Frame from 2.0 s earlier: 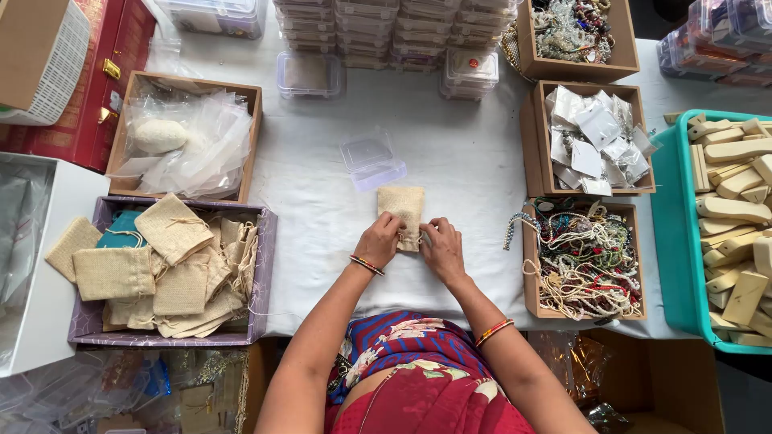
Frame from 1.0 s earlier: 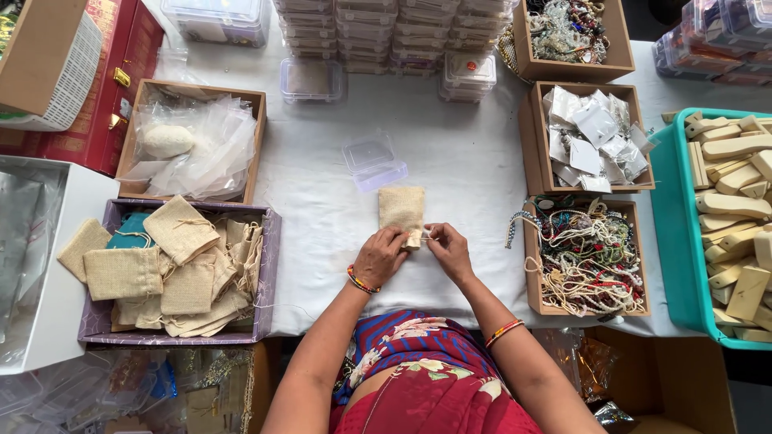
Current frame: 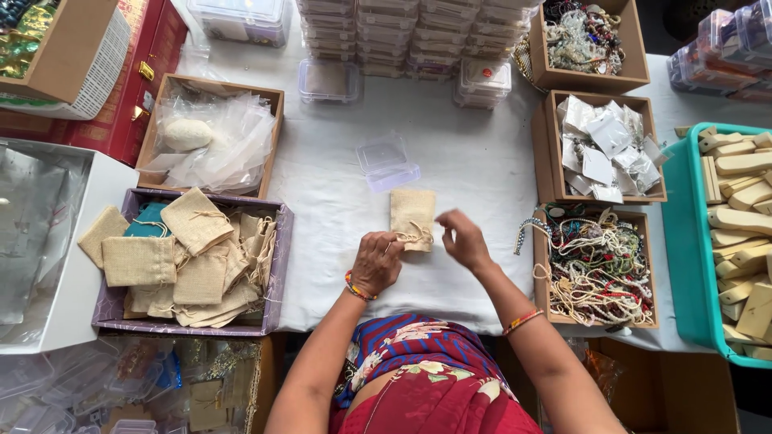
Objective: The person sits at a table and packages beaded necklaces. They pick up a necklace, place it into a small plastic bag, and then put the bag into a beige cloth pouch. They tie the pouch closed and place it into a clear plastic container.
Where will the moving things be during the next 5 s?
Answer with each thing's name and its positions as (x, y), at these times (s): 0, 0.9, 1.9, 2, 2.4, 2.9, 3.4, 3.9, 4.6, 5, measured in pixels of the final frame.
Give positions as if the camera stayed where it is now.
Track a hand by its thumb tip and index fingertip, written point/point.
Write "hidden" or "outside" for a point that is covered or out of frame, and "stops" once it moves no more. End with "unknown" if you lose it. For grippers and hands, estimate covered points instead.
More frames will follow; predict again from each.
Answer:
beige cloth drawstring pouch: (413, 218) (413, 236) (416, 238) (417, 242) (420, 242) (440, 239) (428, 224) (414, 222) stops
small clear plastic lidded container: (387, 163) (387, 163) (387, 163) (387, 163) (387, 163) (387, 163) (413, 210) (421, 213) stops
left hand: (396, 254)/(401, 244) (402, 242)/(399, 242) (408, 232)/(401, 226) (418, 244)/(407, 224) (424, 254)/(419, 236) (413, 205)/(406, 202) (408, 239)/(412, 236) (413, 248)/(416, 244) (402, 240)/(406, 230) (404, 242)/(400, 227)
right hand: (447, 229)/(438, 220) (421, 243)/(424, 244) (425, 238)/(433, 233) (427, 240)/(432, 237) (424, 268)/(414, 220) (446, 241)/(440, 218) (434, 228)/(431, 208) (422, 234)/(423, 232) (416, 240)/(417, 236) (419, 245)/(417, 239)

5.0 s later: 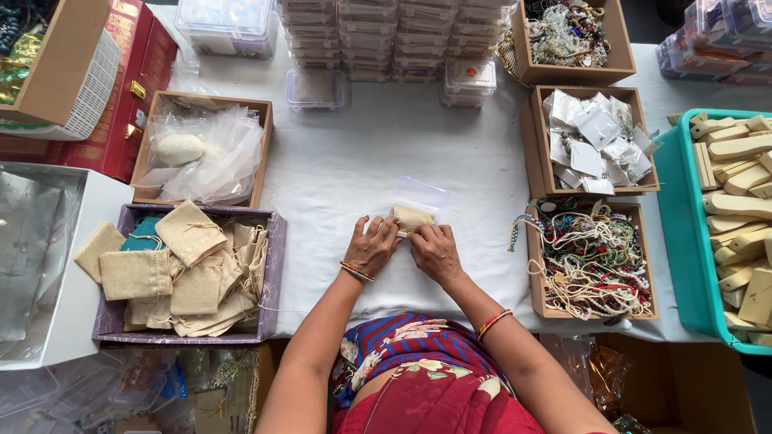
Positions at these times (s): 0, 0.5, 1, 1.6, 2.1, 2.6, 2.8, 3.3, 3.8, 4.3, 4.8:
small clear plastic lidded container: (416, 207) (414, 204) (416, 210) (411, 221) (413, 232) (402, 248) (395, 248) (378, 31) outside outside hidden
left hand: (399, 240)/(394, 225) (408, 231)/(406, 216) (407, 237)/(408, 218) (393, 234)/(400, 212) (405, 234)/(405, 213) (392, 241)/(391, 232) (388, 242)/(381, 210) (362, 212)/(357, 209) (361, 216)/(358, 216) (361, 213)/(360, 213) (350, 210)/(348, 208)
right hand: (413, 241)/(411, 236) (415, 241)/(413, 224) (419, 231)/(419, 211) (418, 244)/(412, 226) (425, 234)/(430, 202) (416, 241)/(413, 230) (411, 242)/(408, 232) (406, 42)/(409, 30) outside (384, 123)/(386, 95) (604, 204)/(611, 200)

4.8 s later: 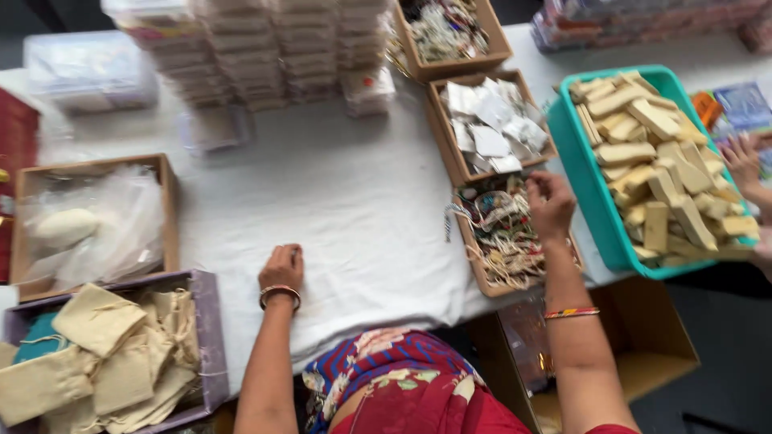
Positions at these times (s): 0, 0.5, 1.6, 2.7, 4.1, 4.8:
thin cream beaded necklace: hidden hidden (445, 269) (324, 254) (323, 209) (196, 233)
left hand: (299, 247)/(296, 246) (293, 246)/(290, 245) (381, 228)/(387, 225) (218, 215)/(221, 210) (280, 254)/(245, 229) (327, 217)/(328, 190)
right hand: (530, 181)/(535, 176) (496, 231)/(501, 227) (397, 240)/(404, 231) (415, 238)/(411, 234) (491, 222)/(497, 218) (336, 221)/(333, 212)

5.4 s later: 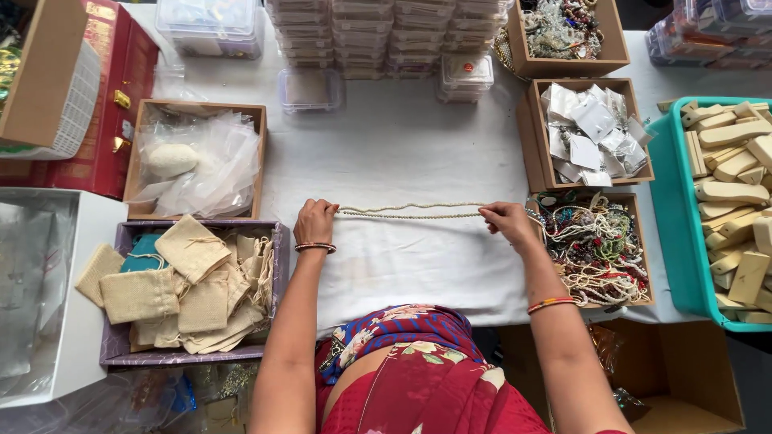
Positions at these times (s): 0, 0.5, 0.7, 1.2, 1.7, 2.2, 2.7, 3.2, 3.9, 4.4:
thin cream beaded necklace: (408, 206) (398, 161) (392, 125) (403, 74) (423, 87) (436, 66) (435, 98) (430, 82) (425, 77) (368, 110)
grey-green beaded necklace: (408, 217) (391, 209) (390, 198) (400, 194) (395, 186) (397, 184) (414, 187) (405, 184) (404, 191) (403, 192)
left hand: (337, 206)/(329, 210) (363, 208)/(340, 181) (357, 190)/(336, 165) (355, 187)/(333, 160) (341, 195)/(319, 173) (337, 199)/(322, 171) (328, 197)/(316, 174) (321, 197)/(316, 183) (316, 194)/(313, 192) (327, 199)/(323, 195)
right hand: (480, 212)/(477, 213) (409, 211)/(427, 181) (422, 185)/(445, 161) (458, 199)/(456, 184) (416, 181)/(415, 160) (448, 181)/(461, 152) (350, 207)/(355, 171) (471, 179)/(463, 167) (462, 188)/(465, 184) (482, 185)/(483, 181)

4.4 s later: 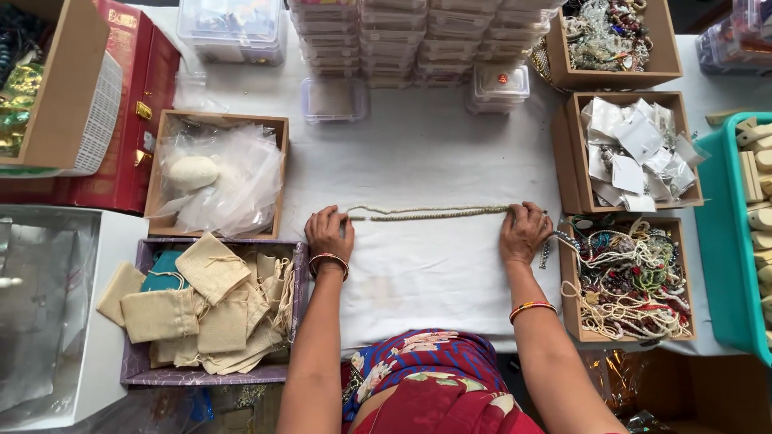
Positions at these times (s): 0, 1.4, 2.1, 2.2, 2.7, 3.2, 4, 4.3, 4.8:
thin cream beaded necklace: (425, 210) (429, 209) (426, 212) (433, 209) (446, 209) (466, 210) (476, 214) (464, 232) (395, 205)
grey-green beaded necklace: (427, 217) (431, 213) (430, 215) (437, 213) (451, 211) (471, 212) (481, 218) (467, 234) (396, 206)
left hand: (349, 223)/(344, 219) (344, 220)/(343, 213) (339, 225)/(337, 223) (348, 232)/(348, 228) (356, 240)/(364, 234) (392, 231)/(402, 228) (397, 198)/(401, 215) (398, 201)/(398, 208) (397, 200)/(402, 203)
right hand: (510, 211)/(511, 207) (479, 209)/(505, 185) (367, 255)/(360, 229) (371, 248)/(359, 226) (378, 238)/(377, 232) (393, 236)/(396, 231) (411, 211)/(409, 206) (398, 229)/(408, 230) (394, 229)/(396, 241)

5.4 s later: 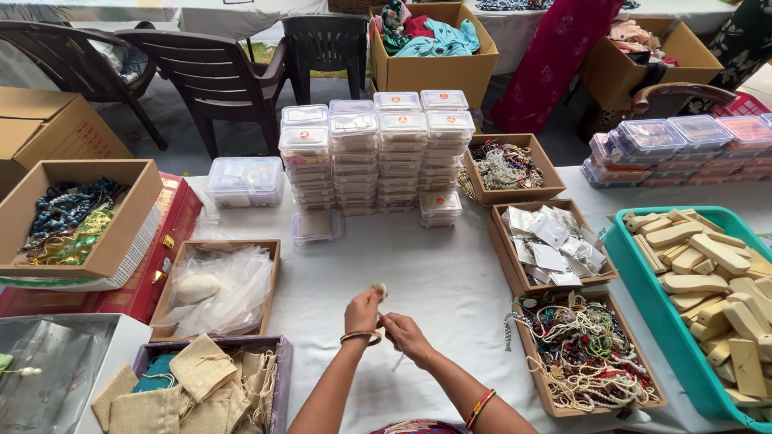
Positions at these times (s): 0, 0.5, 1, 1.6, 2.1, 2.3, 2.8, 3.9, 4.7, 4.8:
thin cream beaded necklace: (380, 293) (394, 321) (401, 308) (404, 313) (408, 311) (414, 308) hidden (413, 318) (403, 317) (399, 317)
grey-green beaded necklace: (381, 295) (395, 322) (402, 310) (405, 314) (410, 312) (415, 309) hidden (414, 319) (405, 318) (400, 319)
left hand: (374, 283)/(386, 287) (389, 310)/(393, 325) (398, 296)/(404, 310) (401, 304)/(405, 317) (410, 320)/(412, 314) (417, 318)/(413, 311) (411, 318)/(409, 313) (412, 325)/(407, 316) (406, 314)/(392, 303) (404, 310)/(391, 302)
right hand: (385, 315)/(381, 328) (396, 312)/(400, 310) (411, 306)/(411, 304) (401, 317)/(403, 303) (404, 315)/(400, 303) (409, 315)/(407, 302) (403, 296)/(404, 302) (417, 291)/(414, 302) (413, 301)/(392, 304) (409, 301)/(393, 304)

